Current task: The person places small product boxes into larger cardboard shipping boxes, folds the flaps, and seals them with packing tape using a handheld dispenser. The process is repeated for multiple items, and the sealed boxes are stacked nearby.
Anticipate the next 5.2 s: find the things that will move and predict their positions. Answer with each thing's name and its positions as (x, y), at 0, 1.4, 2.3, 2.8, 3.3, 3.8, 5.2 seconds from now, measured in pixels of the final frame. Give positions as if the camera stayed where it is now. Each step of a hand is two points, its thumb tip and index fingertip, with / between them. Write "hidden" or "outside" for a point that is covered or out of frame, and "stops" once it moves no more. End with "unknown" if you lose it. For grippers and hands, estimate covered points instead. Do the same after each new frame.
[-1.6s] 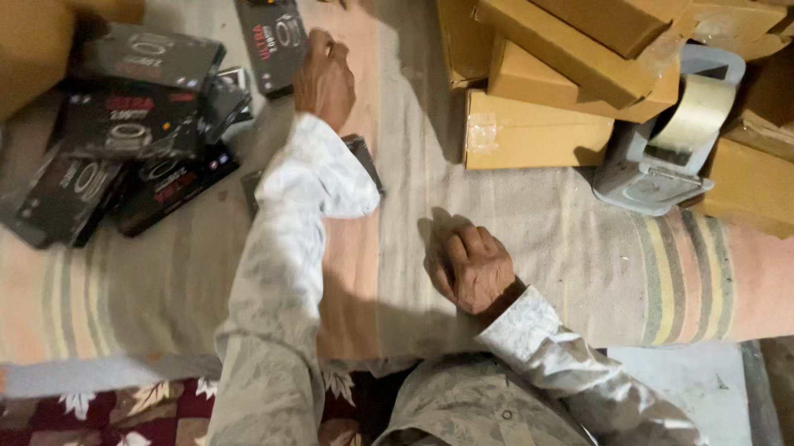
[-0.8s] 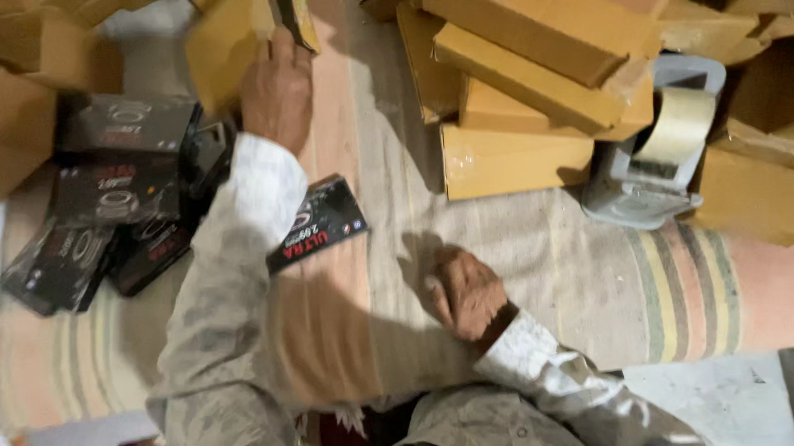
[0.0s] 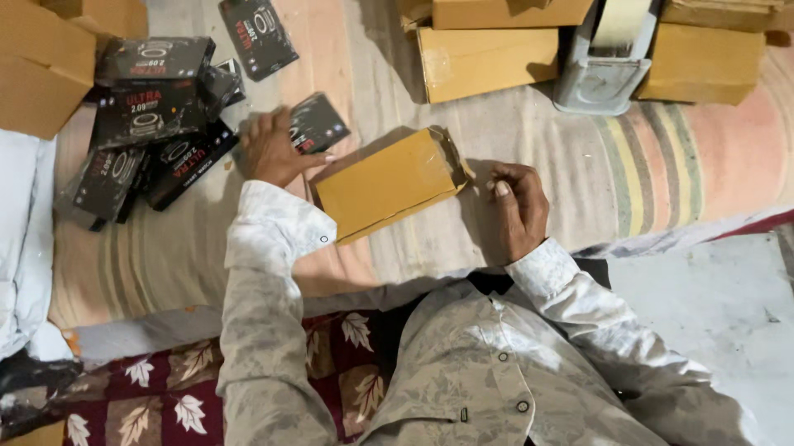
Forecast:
slim brown cardboard box: (390, 185) (397, 194) (383, 191) (372, 184) (414, 172) (395, 175) (373, 170)
black Ultra smartwatch box: (306, 128) (570, 149) (462, 129) (377, 173) (411, 162) (398, 160) hidden
left hand: (332, 161)/(288, 105) (422, 130)/(414, 131) (352, 113)/(383, 120) (280, 147)/(323, 120) (383, 164)/(343, 146) (350, 151)/(348, 143) (394, 178)/(353, 149)
right hand: (503, 186)/(497, 174) (591, 192)/(626, 159) (453, 181)/(470, 56) (422, 194)/(455, 138) (459, 142)/(469, 116) (436, 155)/(422, 122) (424, 180)/(399, 141)

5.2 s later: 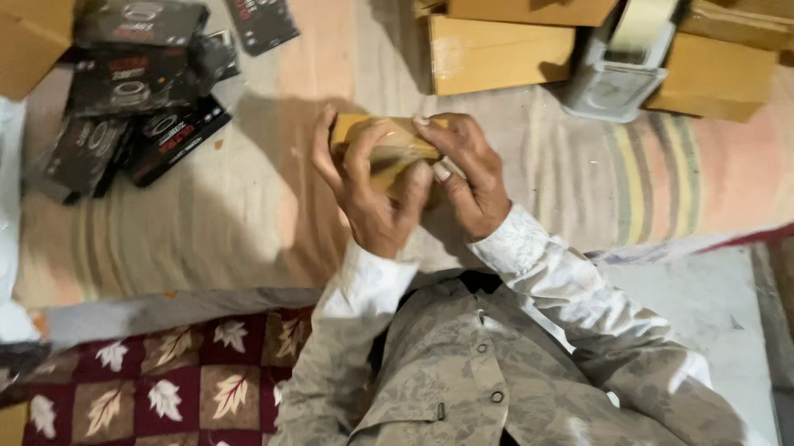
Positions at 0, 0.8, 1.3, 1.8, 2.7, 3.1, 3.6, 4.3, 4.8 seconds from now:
slim brown cardboard box: (387, 151) (470, 152) (467, 153) (472, 155) (419, 202) (378, 218) (399, 155) (399, 159) (389, 169)
strip of clear tape: hidden hidden hidden (599, 86) (599, 111) (527, 182) (419, 174) (404, 178) hidden
left hand: (411, 160)/(369, 128) (546, 191)/(552, 134) (539, 192)/(537, 139) (540, 193)/(561, 121) (462, 218)/(435, 164) (394, 195)/(359, 167) (408, 173)/(370, 164) (387, 194)/(387, 149) (350, 174)/(323, 153)
right hand: (440, 164)/(418, 122) (648, 65)/(664, 47) (627, 29)/(661, 7) (618, 91)/(622, 93) (608, 116)/(607, 124) (534, 161)/(542, 102) (433, 174)/(455, 59) (414, 177)/(435, 99) (440, 146)/(462, 109)

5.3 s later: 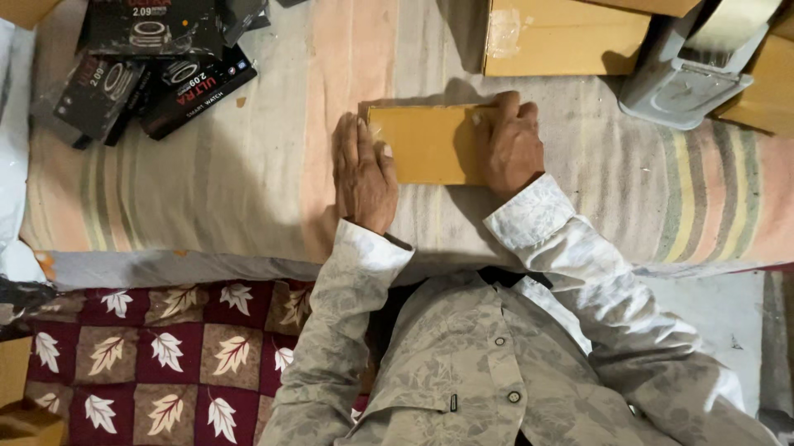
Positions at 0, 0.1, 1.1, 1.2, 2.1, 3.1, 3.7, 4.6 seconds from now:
slim brown cardboard box: (434, 145) (432, 141) (433, 145) (432, 147) (436, 159) (437, 121) (435, 143) (425, 132)
left hand: (385, 148)/(360, 114) (391, 147)/(367, 109) (423, 162)/(401, 103) (427, 195)/(400, 106) (432, 117)/(425, 113) (417, 94)/(411, 83) (431, 119)/(408, 104) (423, 160)/(413, 115)
right hand: (479, 115)/(496, 103) (480, 113)/(498, 104) (441, 196)/(471, 102) (452, 200)/(475, 105) (440, 109)/(455, 106) (475, 110)/(474, 74) (448, 126)/(461, 98) (428, 158)/(435, 109)

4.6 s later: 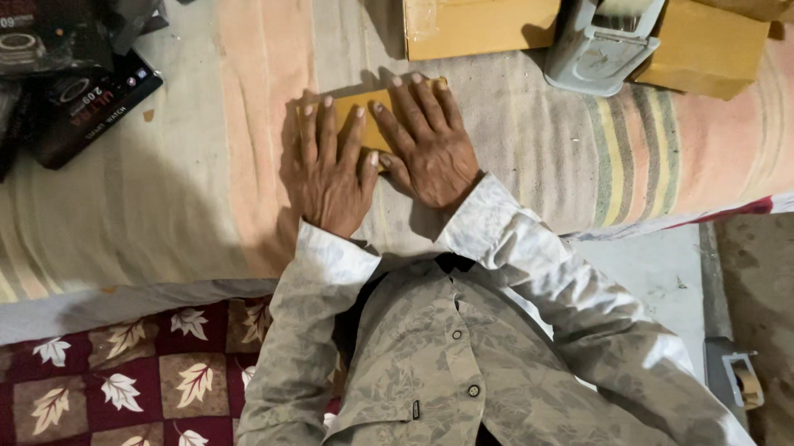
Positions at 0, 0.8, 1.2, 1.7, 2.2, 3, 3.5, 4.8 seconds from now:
slim brown cardboard box: (372, 126) (384, 127) (398, 166) (549, 126) hidden hidden hidden hidden
black Ultra smartwatch box: outside outside outside outside outside outside (250, 62) (262, 112)
left hand: (375, 156)/(358, 109) (379, 158)/(362, 117) (343, 179)/(330, 148) (365, 184)/(334, 157) (391, 175)/(388, 159) outside (335, 135)/(296, 112) (169, 295)/(162, 310)
right hand: (379, 153)/(379, 101) (388, 152)/(417, 122) (447, 184)/(452, 145) (664, 174)/(650, 124) outside (412, 165)/(421, 137) (416, 166)/(422, 144) (289, 150)/(305, 94)

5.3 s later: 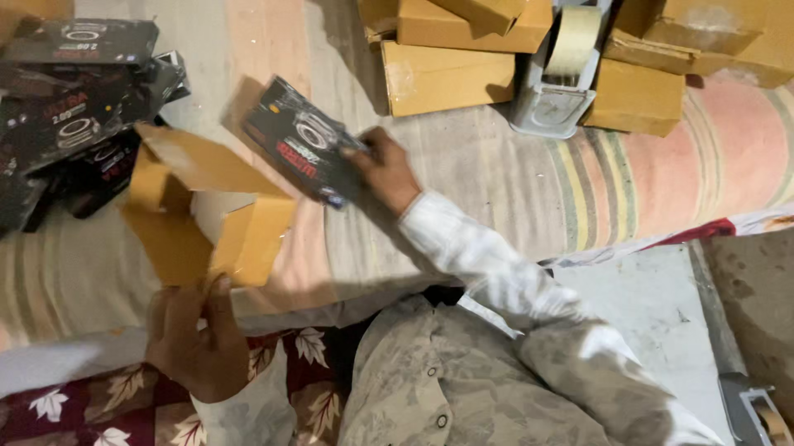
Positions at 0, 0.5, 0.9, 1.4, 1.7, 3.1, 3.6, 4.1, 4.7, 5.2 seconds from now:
black Ultra smartwatch box: (306, 141) (551, 205) (372, 223) (269, 197) (278, 192) hidden hidden hidden hidden hidden
brown cardboard box with top flaps: (208, 211) (333, 174) (334, 181) (339, 176) (337, 177) (373, 177) (363, 144) stops
left hand: (221, 282)/(214, 293) (357, 216)/(340, 213) (325, 211)/(281, 160) (323, 217)/(286, 169) (341, 212)/(329, 193) (378, 140)/(357, 106) (500, 173)/(484, 148) (542, 179)/(553, 130) (519, 160)/(540, 142) (507, 166)/(525, 147)
right hand: (353, 155)/(361, 149) (639, 212)/(619, 198) (491, 208)/(464, 183) (402, 215)/(409, 146) (405, 237)/(413, 204) (375, 248)/(384, 183) (603, 109)/(606, 90) (575, 71)/(597, 50) (565, 121)/(581, 118) (559, 125)/(556, 138)

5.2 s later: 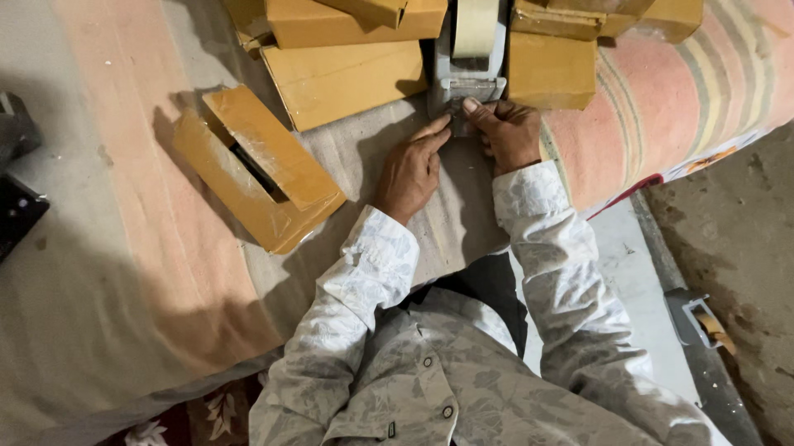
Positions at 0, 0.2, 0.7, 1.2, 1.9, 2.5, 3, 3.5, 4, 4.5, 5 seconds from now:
brown cardboard box with top flaps: (258, 167) (258, 167) (278, 161) (321, 187) (310, 191) (300, 192) (304, 188) (318, 189) (316, 193) (311, 193) (308, 195)
strip of clear tape: (463, 109) (460, 125) (416, 185) (299, 180) (304, 187) (304, 191) (298, 190) hidden hidden hidden hidden
left hand: (429, 155)/(444, 132) (428, 143)/(442, 116) (271, 131)/(238, 86) (280, 178)/(232, 149) (287, 182)/(224, 147) (286, 179)/(224, 154) (269, 183)/(223, 148) (305, 173)/(284, 161) (294, 165)/(292, 158) (292, 160)/(286, 165) (284, 167)/(281, 161)
right hand: (472, 106)/(472, 119) (459, 122)/(461, 127) (428, 177)/(430, 192) (310, 173)/(318, 174) (298, 181)/(321, 173) (308, 201)/(331, 164) (301, 248)/(327, 159) (323, 175)/(327, 151) (311, 158)/(319, 139) (298, 162)/(312, 152) (290, 160)/(292, 148)

